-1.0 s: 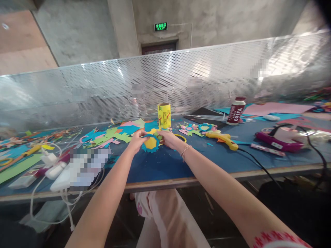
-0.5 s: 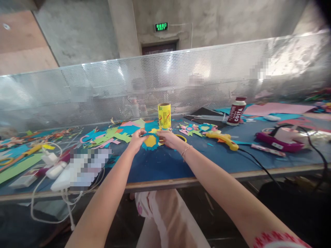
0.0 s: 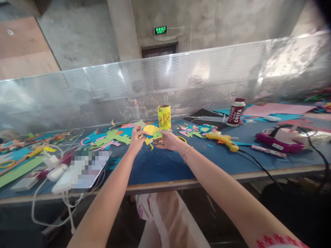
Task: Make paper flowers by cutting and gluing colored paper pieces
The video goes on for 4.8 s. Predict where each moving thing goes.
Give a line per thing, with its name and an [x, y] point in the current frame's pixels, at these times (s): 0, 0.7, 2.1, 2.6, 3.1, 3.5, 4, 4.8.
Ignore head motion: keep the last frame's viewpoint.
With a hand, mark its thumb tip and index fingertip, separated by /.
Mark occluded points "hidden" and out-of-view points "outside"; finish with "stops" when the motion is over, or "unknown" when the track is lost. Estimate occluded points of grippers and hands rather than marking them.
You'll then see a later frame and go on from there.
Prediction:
blue and yellow paper flower: [151, 131] [154, 130] [150, 129] [150, 130] [149, 129] [151, 130] [152, 132] [153, 139]
right hand: [159, 131]/[157, 134] [158, 137]/[158, 131] [157, 135]/[154, 136] [156, 136]/[154, 140] [169, 128]/[166, 132] [159, 135]/[159, 133] unknown

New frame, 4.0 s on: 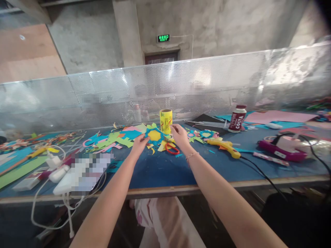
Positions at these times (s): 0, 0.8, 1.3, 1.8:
blue and yellow paper flower: [154, 136] [154, 143] [153, 146] [156, 147]

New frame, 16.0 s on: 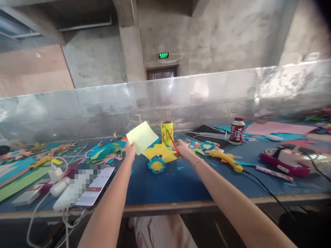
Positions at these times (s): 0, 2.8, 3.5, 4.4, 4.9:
red-handled scissors: [174, 145] hidden [174, 144] [180, 144] [184, 140]
pale yellow paper sheet with round cutout: [142, 137] [144, 146] [139, 132] [160, 147] [163, 142]
left hand: [134, 143]/[133, 140] [138, 151]/[140, 150] [126, 133]/[125, 135] [146, 142]/[148, 142] [151, 147]/[153, 146]

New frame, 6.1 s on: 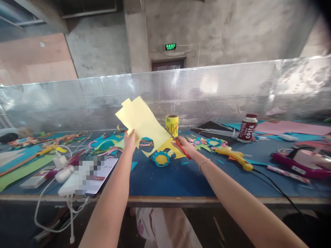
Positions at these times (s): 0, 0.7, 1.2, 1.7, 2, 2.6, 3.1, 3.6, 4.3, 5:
pale yellow paper sheet with round cutout: [142, 124] [151, 128] [133, 121] [136, 121] [138, 121] [138, 121] [138, 120] [137, 120] [139, 121] [141, 121]
left hand: [136, 129]/[134, 127] [141, 130]/[139, 128] [128, 128]/[126, 127] [130, 127]/[128, 126] [132, 127]/[130, 126] [132, 127]/[130, 125] [132, 127]/[130, 125] [132, 127]/[129, 126] [133, 128]/[131, 126] [135, 128]/[133, 126]
right hand: [171, 144]/[174, 141] [173, 140]/[176, 142] [170, 144]/[174, 146] [169, 145]/[171, 146] [169, 144]/[171, 146] [169, 145]/[171, 146] [169, 145]/[171, 146] [169, 145]/[173, 149] stops

